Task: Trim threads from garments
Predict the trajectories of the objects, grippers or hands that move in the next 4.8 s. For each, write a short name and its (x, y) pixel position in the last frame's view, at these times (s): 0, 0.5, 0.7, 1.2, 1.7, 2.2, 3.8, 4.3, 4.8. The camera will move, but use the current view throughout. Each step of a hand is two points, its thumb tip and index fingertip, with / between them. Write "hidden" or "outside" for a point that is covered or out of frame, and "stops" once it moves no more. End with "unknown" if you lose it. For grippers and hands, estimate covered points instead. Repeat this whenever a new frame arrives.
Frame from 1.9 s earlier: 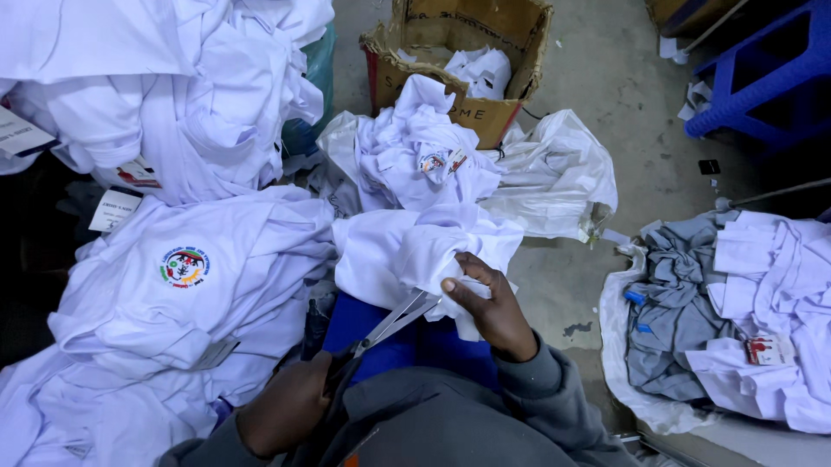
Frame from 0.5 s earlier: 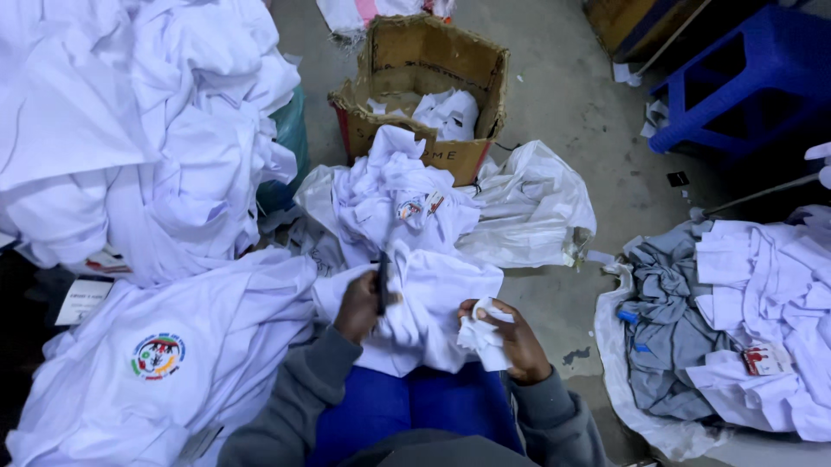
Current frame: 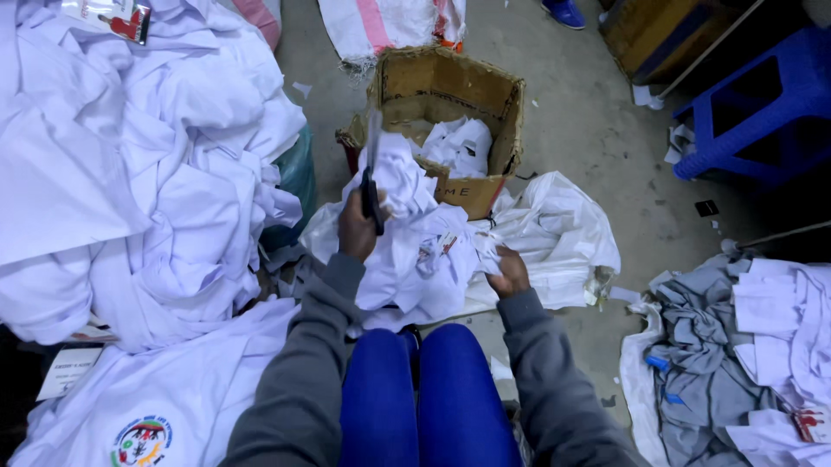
black-handled scissors: (370, 171) (248, 365) (178, 391) (49, 421) (197, 419) (316, 424) (460, 367) (388, 382) (399, 352)
white shirt with round logo: (396, 214) (379, 195) stops
white shirt with round logo: hidden hidden hidden hidden (351, 388) (404, 438) (408, 406) (402, 445) (405, 405)
white backing scrap: (488, 254) (445, 135) (443, 133) (443, 133) hidden hidden hidden hidden hidden
left hand: (390, 208)/(371, 198) (271, 392)/(256, 389) (193, 425)/(145, 434) (99, 445)/outside (293, 457)/(269, 453) outside/(395, 431) (466, 408)/(454, 388) (436, 398)/(424, 397) (451, 396)/(443, 393)
right hand: (484, 239)/(474, 232) (507, 128)/(492, 144) (433, 160)/(410, 173) (330, 408)/(321, 401) (332, 366)/(339, 335) (449, 381)/(446, 328) (500, 385)/(504, 380) (539, 381)/(524, 391) (542, 392)/(524, 368)

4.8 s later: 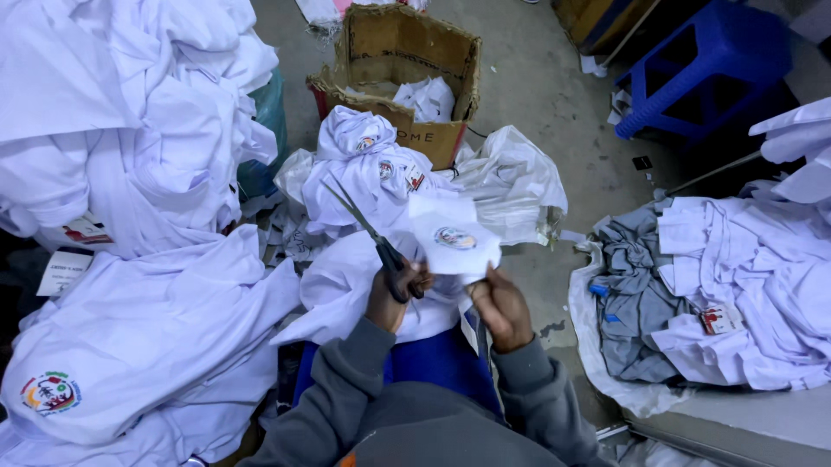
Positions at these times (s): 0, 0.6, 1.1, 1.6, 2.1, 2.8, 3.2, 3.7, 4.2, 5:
black-handled scissors: (377, 239) (384, 236) (363, 243) (369, 234) (397, 273) (389, 316) (379, 341) (382, 331) (380, 322) (345, 326)
white shirt with round logo: (383, 279) (388, 287) (395, 289) (388, 294) (384, 276) (372, 288) (369, 285) (360, 292) stops
white backing scrap: hidden hidden hidden hidden hidden hidden hidden hidden (418, 249) (409, 279)
left hand: (421, 271)/(414, 271) (430, 279)/(429, 270) (413, 276)/(406, 271) (416, 268)/(399, 263) (437, 299)/(414, 282) (392, 349)/(383, 353) (378, 397)/(360, 405) (381, 384)/(372, 386) (381, 370)/(373, 374) (310, 367)/(303, 366)
right hand: (492, 259)/(478, 244) (458, 330)/(456, 306) (464, 282)/(451, 285) (458, 283)/(472, 306) (464, 264)/(455, 288) (440, 250)/(434, 266) (442, 244)/(451, 269) (428, 261)/(443, 287) (416, 283)/(419, 308) (422, 267)/(394, 263)

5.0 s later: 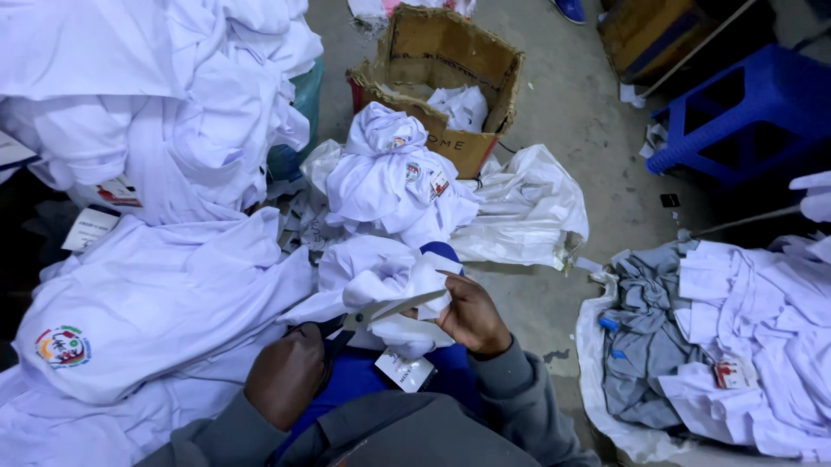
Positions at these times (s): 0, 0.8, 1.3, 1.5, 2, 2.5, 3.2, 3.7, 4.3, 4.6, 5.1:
black-handled scissors: (356, 319) (363, 360) (366, 352) (367, 347) (358, 343) (374, 362) (395, 349) (379, 332) (392, 355) (397, 348) (389, 339)
white shirt with round logo: (377, 285) (363, 288) (359, 291) (359, 289) (365, 288) (373, 289) (373, 291) (378, 285) (380, 289) stops
white backing scrap: (428, 283) (436, 280) (424, 298) (422, 300) (430, 304) (468, 268) (454, 290) (462, 304) (476, 291) (476, 300) (470, 329)
left hand: (316, 355)/(309, 353) (343, 409)/(333, 402) (351, 407)/(342, 417) (352, 400)/(346, 411) (315, 379)/(311, 378) (356, 408)/(347, 406) (368, 380)/(354, 372) (339, 363)/(331, 347) (373, 406)/(367, 399) (370, 395)/(369, 394) (358, 375)/(351, 370)
right hand: (445, 273)/(416, 265) (433, 295)/(423, 269) (405, 324)/(390, 316) (400, 327)/(389, 323) (449, 282)/(418, 286) (444, 294)/(442, 298) (430, 328)/(431, 333) (493, 284)/(439, 278) (462, 318)/(471, 290) (456, 323)/(462, 294) (459, 324)/(456, 294)

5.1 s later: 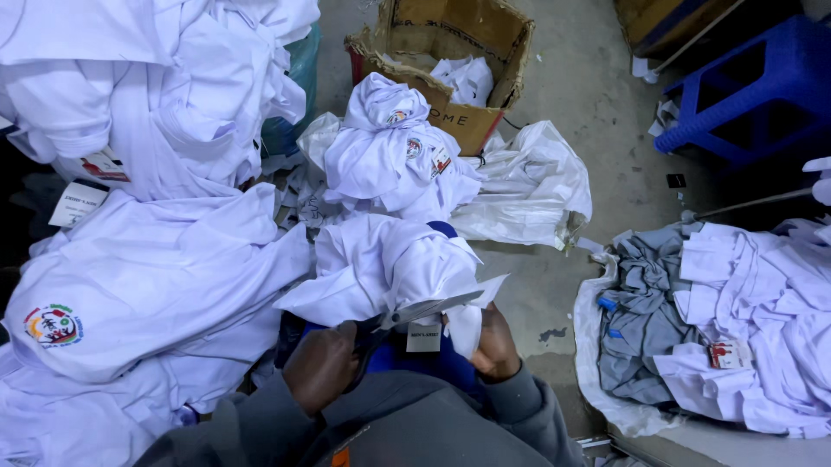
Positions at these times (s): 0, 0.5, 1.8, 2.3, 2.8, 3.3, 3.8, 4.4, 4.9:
black-handled scissors: (388, 320) (372, 336) (406, 328) (402, 324) (406, 293) (412, 257) (424, 71) (278, 191) (282, 172)
white shirt with round logo: (383, 270) (385, 270) (396, 261) (382, 265) (407, 253) (409, 244) (456, 77) (375, 186) (375, 186)
white shirt with round logo: (149, 279) (149, 279) (149, 279) (149, 279) (149, 279) (149, 279) (149, 279) (149, 279) (261, 197)
white backing scrap: (470, 311) (488, 295) (476, 262) (438, 293) (492, 267) (498, 254) (524, 130) (465, 22) (554, 90)
left hand: (357, 356)/(349, 351) (334, 370)/(333, 356) (375, 366)/(370, 358) (378, 372)/(373, 374) (405, 338)/(399, 337) (422, 269)/(412, 257) (415, 119)/(410, 104) (294, 217)/(284, 218) (267, 190)/(256, 185)
right hand: (459, 307)/(457, 276) (480, 302)/(474, 289) (448, 299)/(455, 313) (423, 314)/(432, 320) (431, 301)/(426, 294) (451, 270)/(449, 261) (493, 194)/(492, 187) (518, 30)/(496, 52) (499, 220)/(488, 219)

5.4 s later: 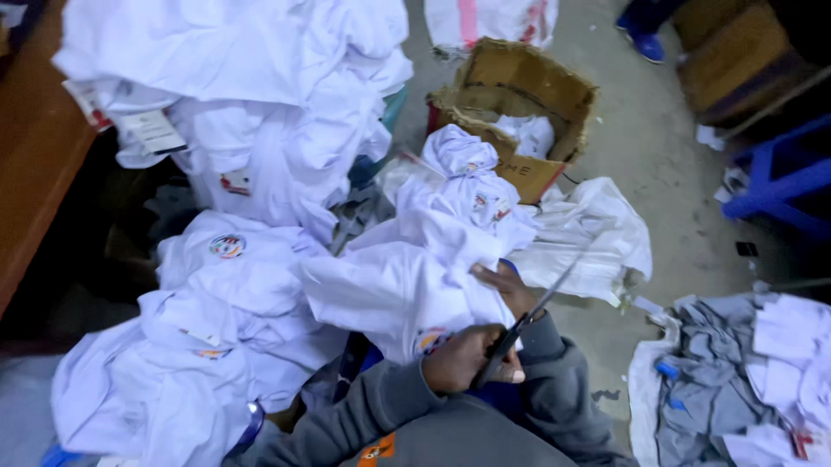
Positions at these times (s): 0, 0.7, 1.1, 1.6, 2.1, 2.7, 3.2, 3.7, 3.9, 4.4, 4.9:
black-handled scissors: (523, 322) (368, 234) (401, 257) (350, 250) (493, 292) (519, 309) (412, 260) (381, 230) (437, 265) (387, 256) (389, 250)
white shirt with round logo: (409, 292) (433, 279) (428, 289) (435, 285) (424, 281) (425, 308) (426, 298) (427, 287) (410, 277) (409, 280) (427, 271)
left hand: (513, 365)/(508, 345) (403, 267)/(388, 267) (436, 291)/(423, 293) (402, 283)/(390, 278) (508, 334)/(502, 322) (520, 358)/(513, 346) (435, 289)/(430, 289) (397, 266)/(386, 263) (455, 277)/(455, 281) (414, 274)/(408, 267) (434, 273)/(430, 258)
right hand: (490, 267)/(469, 258) (489, 252)/(492, 253) (453, 370)/(443, 346) (454, 338)/(456, 344) (496, 331)/(494, 311) (465, 307)/(465, 296) (449, 301)/(449, 289) (505, 243)/(502, 238) (507, 238)/(504, 225) (452, 270)/(452, 256) (496, 261)/(489, 259)

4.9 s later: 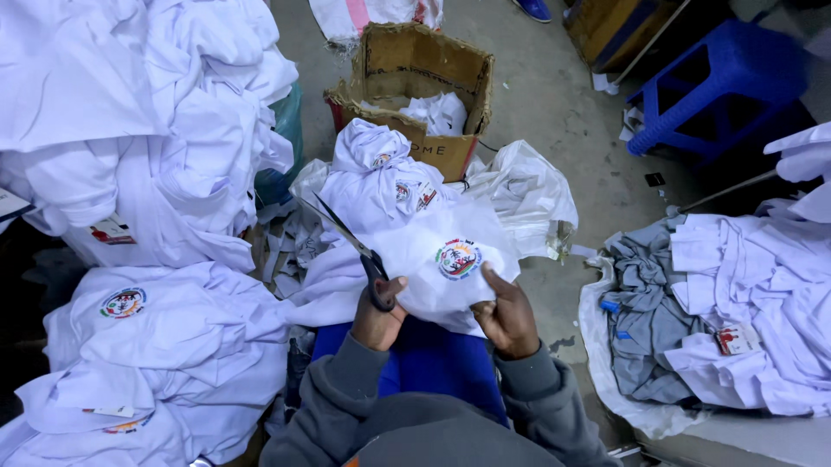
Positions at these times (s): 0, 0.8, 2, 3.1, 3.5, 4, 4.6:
black-handled scissors: (366, 253) (368, 231) (373, 215) (422, 351) (427, 323) (427, 310) (425, 303)
left hand: (413, 277)/(409, 262) (389, 284)/(384, 276) (421, 244)/(404, 239) (422, 394)/(412, 396) (430, 378)/(421, 378) (428, 361)/(421, 356) (427, 346)/(420, 344)
right hand: (475, 265)/(469, 263) (456, 290)/(448, 267) (472, 265)/(466, 247) (463, 242)/(465, 246) (464, 243)/(470, 250) (450, 262)/(444, 272) (439, 274)/(438, 288)

